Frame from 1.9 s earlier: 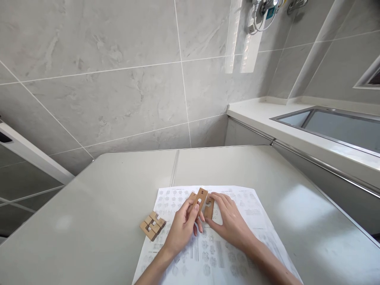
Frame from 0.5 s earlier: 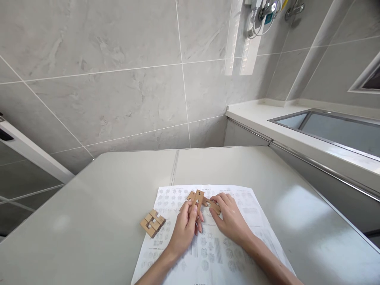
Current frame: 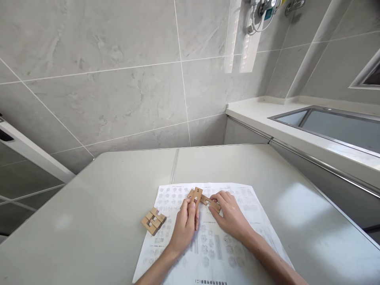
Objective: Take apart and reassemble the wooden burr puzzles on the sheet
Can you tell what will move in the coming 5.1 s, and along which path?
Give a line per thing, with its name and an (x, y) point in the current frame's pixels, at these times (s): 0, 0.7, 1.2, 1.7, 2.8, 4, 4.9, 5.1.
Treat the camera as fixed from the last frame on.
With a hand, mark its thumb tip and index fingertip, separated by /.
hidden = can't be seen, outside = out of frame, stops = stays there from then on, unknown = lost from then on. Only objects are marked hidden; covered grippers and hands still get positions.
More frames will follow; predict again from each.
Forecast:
dark wooden slotted slat: (197, 198) (192, 197) (192, 197) (195, 197) (200, 199) (198, 199) (207, 205) (208, 206)
dark wooden notched slat with a mark: (210, 203) (212, 196) (208, 200) (207, 202) (203, 203) (203, 206) (203, 200) (203, 200)
left hand: (197, 201)/(198, 212) (193, 200)/(197, 208) (195, 202)/(197, 204) (199, 206)/(199, 200) (200, 210)/(202, 192) (195, 210)/(199, 193) (201, 216)/(207, 206) (201, 215)/(206, 209)
right hand: (212, 205)/(210, 203) (214, 197)/(215, 203) (210, 199)/(211, 207) (208, 202)/(212, 212) (208, 204)/(209, 215) (206, 210)/(210, 222) (207, 207)/(212, 221) (207, 207)/(213, 221)

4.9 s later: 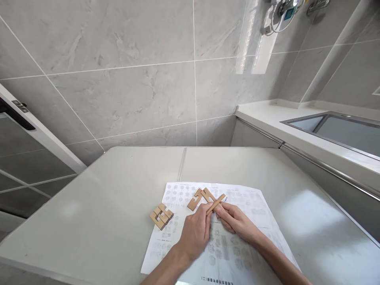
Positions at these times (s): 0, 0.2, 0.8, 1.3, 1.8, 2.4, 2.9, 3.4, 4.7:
dark wooden slotted slat: (216, 203) (216, 204) (214, 204) (217, 200) (221, 194) (222, 194) (222, 193) (221, 194) (219, 199)
dark wooden notched slat with a mark: (211, 198) (212, 198) (210, 199) (214, 195) (218, 189) (219, 187) (219, 188) (218, 188) (211, 192)
dark wooden C-notched slat: (195, 199) (195, 199) (195, 199) (195, 199) (196, 198) (200, 196) (194, 207) (192, 204) (208, 203)
left hand: (210, 213)/(215, 204) (210, 213)/(215, 207) (210, 213)/(213, 211) (209, 212)/(210, 202) (195, 201)/(192, 201) (196, 197)/(195, 202) (191, 190)/(193, 200) (195, 191)/(197, 197) (202, 200)/(212, 203)
right hand: (216, 205)/(220, 219) (216, 205)/(221, 219) (214, 207)/(213, 220) (217, 202)/(214, 213) (221, 197)/(220, 208) (223, 196)/(220, 206) (224, 195)/(221, 207) (224, 196)/(220, 206) (218, 202)/(216, 213)

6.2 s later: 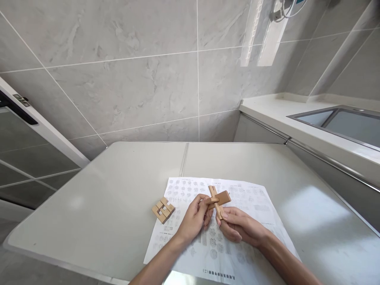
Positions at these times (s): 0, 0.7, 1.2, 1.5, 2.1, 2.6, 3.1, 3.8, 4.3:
dark wooden slotted slat: (216, 201) (254, 181) (259, 182) (256, 182) stops
dark wooden notched slat with a mark: (216, 202) (248, 181) (253, 180) (255, 183) stops
dark wooden C-notched slat: (220, 199) (247, 179) (252, 179) (253, 182) stops
light wooden notched bar: (159, 215) (159, 215) (159, 215) (161, 214) (163, 213) (204, 214) (199, 207) (201, 204) (206, 208)
light wooden notched bar: (163, 210) (163, 210) (163, 210) (165, 209) (168, 209) (209, 212) (208, 216) (208, 216) hidden
light wooden notched bar: (167, 205) (167, 205) (167, 205) (169, 205) (172, 204) (215, 212) (215, 214) (208, 201) (206, 203)
left hand: (210, 197)/(213, 205) (213, 200)/(213, 203) (215, 207)/(217, 216) (185, 207)/(183, 200) (175, 210)/(165, 197) (219, 230)/(214, 199) (207, 228)/(202, 200) (209, 218)/(202, 193) (217, 229)/(210, 198)
right hand: (220, 213)/(219, 225) (246, 180)/(246, 185) (248, 178)/(248, 187) (235, 184)/(243, 198) (232, 186)/(236, 196) (221, 195)/(224, 202) (212, 230)/(216, 221) (214, 205)/(209, 201) (214, 207)/(212, 204)

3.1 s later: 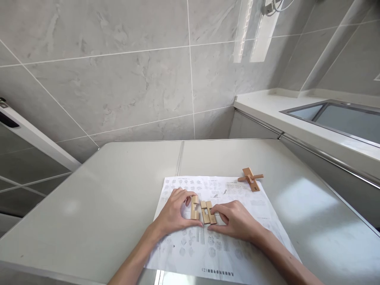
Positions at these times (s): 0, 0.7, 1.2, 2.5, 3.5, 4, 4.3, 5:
light wooden notched bar: (195, 207) (197, 203) (202, 208) (204, 209) (190, 193) (196, 196) stops
light wooden notched bar: (205, 213) (205, 213) hidden hidden (204, 212) (206, 207) (209, 196) (218, 196)
light wooden notched bar: (211, 213) (204, 201) (203, 202) (203, 203) (190, 188) (195, 191) stops
left hand: (204, 227)/(198, 200) (206, 217)/(198, 192) (214, 228)/(206, 197) (213, 225)/(207, 202) (198, 200)/(191, 184) (204, 206)/(195, 185) stops
right hand: (209, 228)/(213, 220) (210, 204)/(205, 200) (211, 206)/(208, 202) (212, 205)/(208, 202) (208, 219)/(207, 214) (209, 214)/(208, 216) (210, 201)/(211, 203) (223, 196)/(216, 186)

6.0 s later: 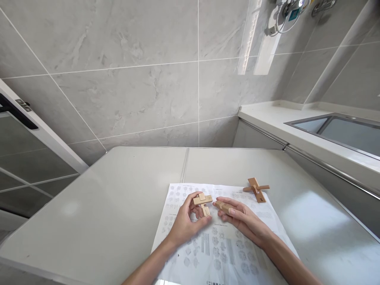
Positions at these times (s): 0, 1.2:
light wooden notched bar: (204, 205) (216, 224)
light wooden notched bar: (224, 207) (221, 227)
light wooden notched bar: (203, 199) (217, 217)
left hand: (212, 217)/(204, 194) (224, 245)/(220, 211)
right hand: (228, 208)/(217, 200) (226, 233)/(216, 216)

